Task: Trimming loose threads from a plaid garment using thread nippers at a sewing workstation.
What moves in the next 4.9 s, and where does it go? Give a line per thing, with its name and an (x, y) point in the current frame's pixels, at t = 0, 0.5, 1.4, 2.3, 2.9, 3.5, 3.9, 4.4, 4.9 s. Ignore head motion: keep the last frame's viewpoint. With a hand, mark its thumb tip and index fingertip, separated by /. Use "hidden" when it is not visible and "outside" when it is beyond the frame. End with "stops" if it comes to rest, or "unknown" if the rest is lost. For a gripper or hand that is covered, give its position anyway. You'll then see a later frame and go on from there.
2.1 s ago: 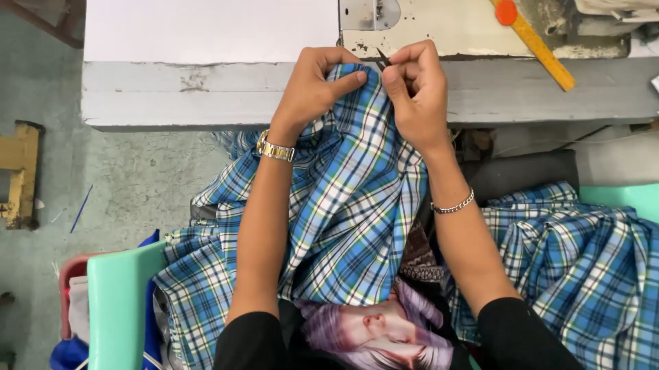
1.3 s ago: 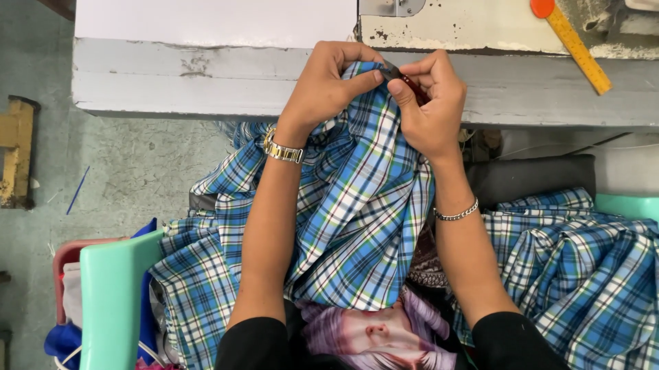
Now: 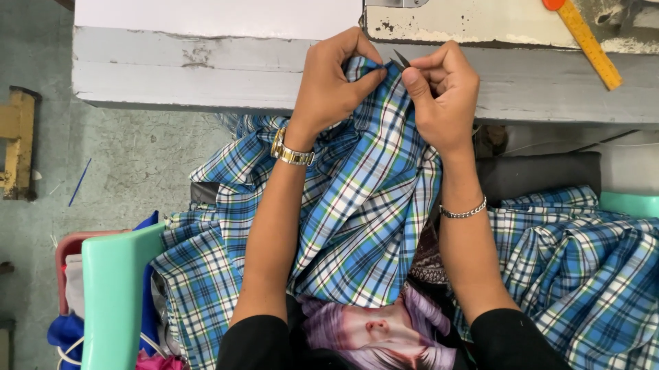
red-handled thread nippers: (413, 72) (413, 77) (412, 90) (459, 82) (460, 81) (452, 81) (450, 82) (445, 76) (406, 62)
left hand: (384, 68)/(377, 67) (380, 79)/(383, 87) (381, 78)/(378, 98) (364, 96)/(366, 107) (395, 90)/(389, 85) (390, 79)/(372, 79) (390, 80)/(377, 80) (391, 74)/(385, 77) (386, 66)/(384, 75)
right hand: (408, 71)/(416, 72) (407, 78)/(419, 82) (403, 83)/(415, 93) (430, 76)/(423, 84) (434, 76)/(427, 81) (429, 79)/(422, 82) (426, 79)/(419, 86) (430, 74)/(413, 72) (396, 67)/(377, 59)

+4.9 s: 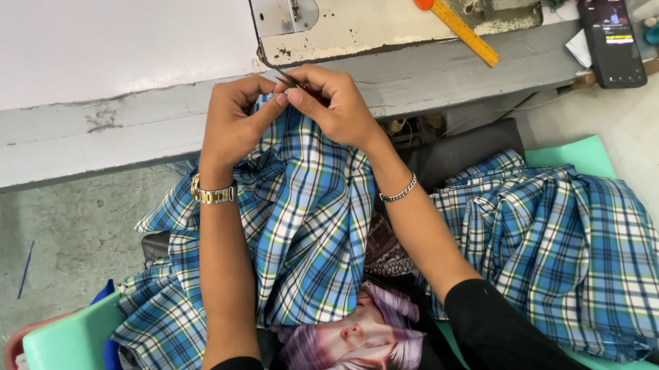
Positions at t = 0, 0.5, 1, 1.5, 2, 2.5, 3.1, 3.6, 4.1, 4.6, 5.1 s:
blue plaid garment: (306, 216) (306, 217) (299, 220) (303, 221) (308, 213) (325, 212) (326, 214) (312, 218) (308, 223) stops
red-handled thread nippers: (301, 86) (317, 75) (309, 92) (306, 97) (316, 104) stops
left hand: (287, 92)/(290, 100) (293, 106)/(288, 107) (291, 107)/(291, 113) (291, 108)/(296, 109) (297, 108)/(297, 110) (292, 108)/(287, 108) (289, 107)/(279, 108) (298, 112)/(293, 112) (296, 112)/(297, 115) (296, 113)/(297, 114) (296, 112)/(287, 122)
right hand: (290, 94)/(276, 88) (315, 85)/(296, 79) (299, 106)/(284, 79) (298, 109)/(287, 88) (305, 115)/(292, 96) (304, 112)/(296, 95) (306, 109)/(295, 92) (306, 114)/(292, 93) (305, 119)/(295, 103) stops

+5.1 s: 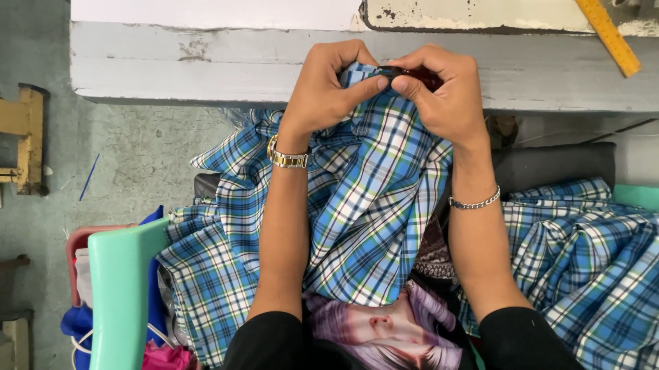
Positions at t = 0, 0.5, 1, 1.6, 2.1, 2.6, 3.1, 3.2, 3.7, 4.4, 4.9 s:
blue plaid garment: (367, 197) (365, 198) (365, 197) (362, 197) (357, 200) (355, 198) (350, 199) (349, 199) (347, 201) stops
red-handled thread nippers: (408, 75) (406, 75) (404, 75) (404, 74) (403, 76) (394, 75) (389, 77) (388, 77) (390, 81) (388, 82) (384, 82)
left hand: (388, 75)/(373, 85) (387, 74)/(371, 84) (387, 74)/(374, 84) (385, 77)/(372, 81) (369, 83)/(345, 80) (361, 76)/(342, 74) (361, 75)/(337, 76) (359, 76)/(336, 76) (358, 78)/(333, 79) (360, 81)/(332, 81) (360, 84)/(333, 79)
right hand: (394, 81)/(388, 69) (390, 81)/(385, 69) (388, 80)/(385, 71) (385, 79)/(386, 74) (384, 81)/(382, 71) (382, 83)/(376, 71) (375, 81)/(373, 78) (372, 81)/(372, 80) (375, 85)/(374, 81) (374, 85)/(375, 85) (370, 86)/(372, 87)

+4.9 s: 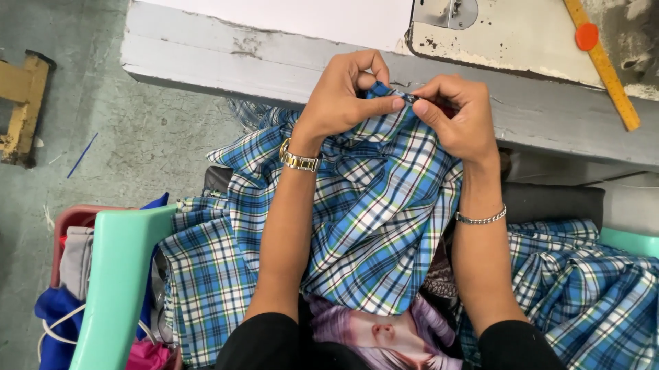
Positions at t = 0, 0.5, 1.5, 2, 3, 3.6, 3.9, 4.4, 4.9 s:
red-handled thread nippers: (424, 102) (426, 101) (416, 97) (416, 96) (415, 94) (442, 87) (583, 121) (570, 116) (515, 116)
left hand: (406, 100)/(381, 91) (406, 98)/(379, 89) (407, 101)/(380, 88) (401, 95)/(384, 87) (398, 96)/(381, 86) (399, 98)/(387, 90) (399, 106)/(396, 99) (403, 117)/(400, 105) (401, 119)/(399, 107)
right hand: (412, 103)/(410, 105) (414, 103)/(412, 102) (405, 98)/(407, 101) (406, 97)/(405, 100) (403, 96)/(407, 99) (435, 85)/(430, 77) (622, 121)/(588, 104) (606, 125)/(555, 108) (516, 127)/(486, 114)

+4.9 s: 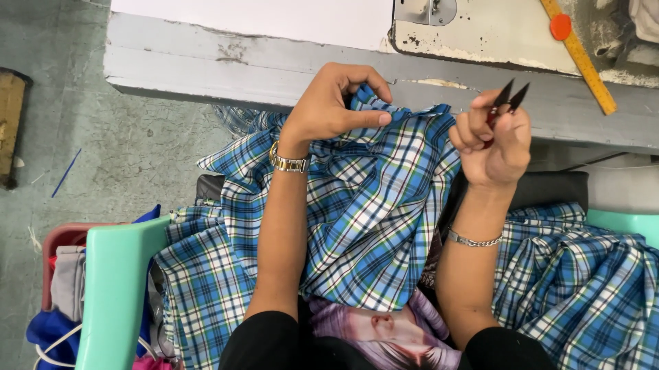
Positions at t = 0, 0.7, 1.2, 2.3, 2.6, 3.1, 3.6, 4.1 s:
red-handled thread nippers: (504, 107) (432, 108) (439, 108) (430, 109) stops
left hand: (393, 116)/(390, 104) (398, 106)/(388, 109) (401, 114)/(400, 110) stops
right hand: (504, 118)/(475, 106) (401, 112)/(410, 116) (426, 119)/(413, 98) (429, 117)/(413, 100) (425, 116)/(410, 99) (428, 117)/(412, 100) (418, 112)/(406, 100) (421, 114)/(412, 104)

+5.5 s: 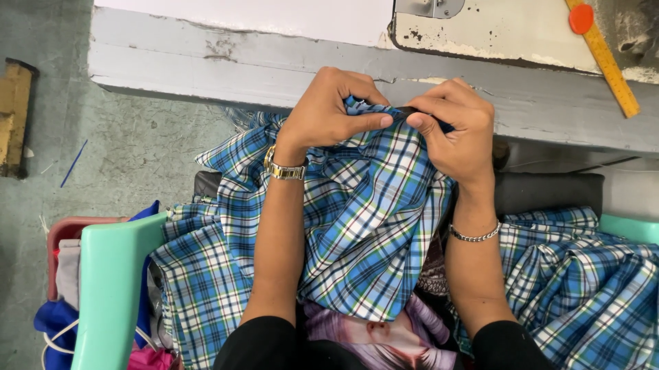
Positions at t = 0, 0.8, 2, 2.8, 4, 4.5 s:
red-handled thread nippers: (420, 115) (417, 114) (410, 113) (407, 111) stops
left hand: (396, 119)/(392, 117) (395, 119)/(392, 117) (395, 119)/(390, 116) (395, 120)/(381, 116) (397, 119)/(372, 119) (395, 119)/(373, 118)
right hand: (408, 117)/(403, 112) (406, 115)/(402, 111) (396, 114)/(395, 111) (391, 112)/(392, 112) (388, 109)/(388, 112) (383, 107)/(386, 110)

